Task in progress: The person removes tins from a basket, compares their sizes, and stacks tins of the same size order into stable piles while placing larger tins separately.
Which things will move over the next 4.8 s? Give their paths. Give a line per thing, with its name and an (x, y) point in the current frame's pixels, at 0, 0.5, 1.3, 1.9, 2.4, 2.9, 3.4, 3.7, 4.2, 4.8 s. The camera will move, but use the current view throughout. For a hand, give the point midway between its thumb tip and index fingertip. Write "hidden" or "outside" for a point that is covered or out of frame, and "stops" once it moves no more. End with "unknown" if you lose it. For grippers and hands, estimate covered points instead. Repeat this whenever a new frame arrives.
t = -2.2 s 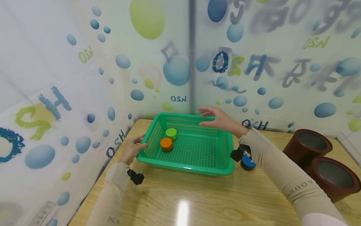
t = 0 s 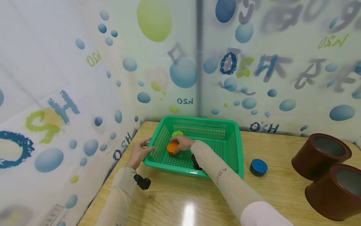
orange round tin: (173, 149) (175, 148) (186, 134) (230, 133) (262, 151) (263, 162) stops
right hand: (168, 147) (170, 147) (182, 132) (227, 130) (258, 147) (258, 158) (258, 158) (259, 152) (238, 132) (186, 116)

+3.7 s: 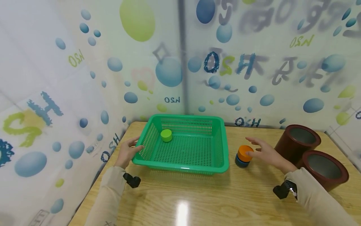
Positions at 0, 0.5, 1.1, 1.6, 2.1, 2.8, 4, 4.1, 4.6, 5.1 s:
lime green round tin: (166, 135) (166, 135) (166, 135) (166, 135) (166, 135) (166, 135) (176, 120) (181, 121) (220, 123) hidden
right hand: (242, 144) (222, 127) (172, 114) (164, 121) (162, 130) (161, 134) (171, 118) (176, 118) (216, 121) unknown

